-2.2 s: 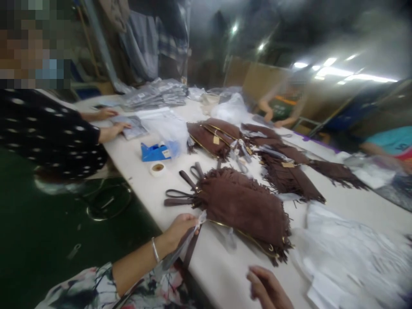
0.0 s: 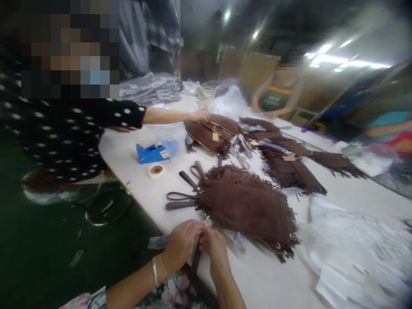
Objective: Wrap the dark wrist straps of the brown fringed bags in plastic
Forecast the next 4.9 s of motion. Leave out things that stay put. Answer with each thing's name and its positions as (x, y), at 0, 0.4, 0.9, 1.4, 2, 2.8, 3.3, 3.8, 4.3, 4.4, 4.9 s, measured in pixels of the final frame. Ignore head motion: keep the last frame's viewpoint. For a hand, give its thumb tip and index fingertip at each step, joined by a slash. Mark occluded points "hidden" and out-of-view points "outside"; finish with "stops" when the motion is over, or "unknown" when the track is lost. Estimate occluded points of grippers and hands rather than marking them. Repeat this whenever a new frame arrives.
brown fringed bag with wrist strap: (248, 210) (248, 210) (248, 210) (248, 210) (248, 210) (241, 219) (285, 235) (260, 199) (254, 194) (254, 199) (258, 199)
long clear plastic sleeve: (177, 238) (195, 238) (199, 236) (193, 256) (181, 262) hidden hidden hidden hidden hidden hidden
right hand: (205, 226)/(201, 232) (205, 224)/(201, 233) (202, 222)/(200, 230) (210, 229)/(206, 233) (205, 227)/(199, 227) (272, 244)/(264, 250) (334, 252)/(318, 244) (350, 238)/(339, 231) (256, 202)/(249, 193) (261, 217)/(253, 205) (273, 225)/(265, 214)

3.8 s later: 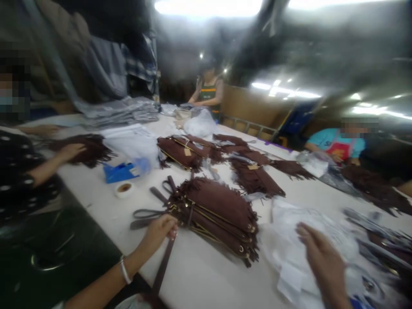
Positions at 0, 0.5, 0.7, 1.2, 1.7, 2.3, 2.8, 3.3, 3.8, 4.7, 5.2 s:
brown fringed bag with wrist strap: (218, 204) (214, 201) (211, 205) (213, 203) (214, 205) (209, 212) stops
small clear plastic sleeve: hidden hidden hidden hidden hidden hidden hidden hidden outside (170, 289) (154, 270)
left hand: (177, 222)/(178, 225) (190, 214)/(189, 215) (183, 225)/(182, 232) (193, 214)/(196, 197) (179, 204)/(178, 210) (182, 229)/(178, 219) unknown
right hand: (283, 227)/(279, 223) (217, 208)/(212, 201) (219, 222)/(213, 211) (226, 226)/(221, 217) (226, 228)/(221, 217) (216, 242)/(213, 230) outside outside outside (183, 273)/(186, 290) (182, 243)/(186, 239)

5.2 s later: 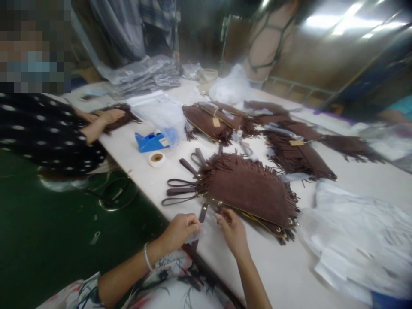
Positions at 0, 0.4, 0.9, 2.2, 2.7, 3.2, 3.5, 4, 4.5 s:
small clear plastic sleeve: (194, 234) (193, 229) (194, 228) (203, 227) (206, 229) (212, 222) (214, 221) (219, 217) (213, 216)
left hand: (200, 227)/(199, 232) (195, 223)/(193, 228) (193, 225)/(190, 228) (207, 223)/(201, 226) (211, 218)/(207, 223) (211, 211)/(214, 212) (215, 211)/(217, 208) (221, 208)/(222, 207) (214, 213)/(209, 216)
right hand: (219, 215)/(220, 212) (215, 211)/(216, 219) (214, 210)/(214, 217) (212, 213)/(214, 219) (218, 222)/(215, 229) (224, 214)/(222, 221) (223, 214)/(222, 223) (225, 213)/(223, 217) (223, 203)/(220, 209)

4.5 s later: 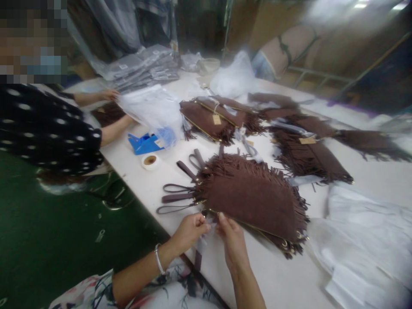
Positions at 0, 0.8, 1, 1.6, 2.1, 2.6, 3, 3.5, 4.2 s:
left hand: (212, 226)/(207, 229) (213, 216)/(213, 226) (212, 215)/(214, 224) (218, 222)/(219, 221) (219, 216)/(218, 220) (218, 217)/(214, 220) (214, 218)/(216, 222) (217, 220)/(215, 221) (221, 220)/(216, 220)
right hand: (222, 216)/(218, 221) (223, 217)/(218, 218) (227, 222)/(221, 217) (227, 221)/(224, 224) (225, 223)/(221, 225) (223, 224)/(221, 225) (219, 227)/(218, 225) (220, 230)/(217, 226) (227, 232)/(224, 224)

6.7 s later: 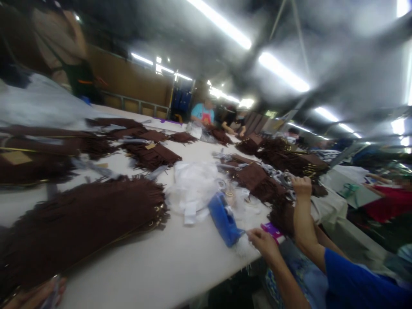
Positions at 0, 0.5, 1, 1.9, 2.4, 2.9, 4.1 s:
small clear plastic sleeve: hidden hidden (34, 307) (33, 305) (37, 305) (41, 304) (45, 298)
right hand: (248, 232)/(250, 238) (245, 238)/(248, 246) (183, 245)/(183, 242) (60, 277)/(40, 292) (62, 284)/(41, 284) (69, 275)/(63, 266) (50, 298)/(53, 288)

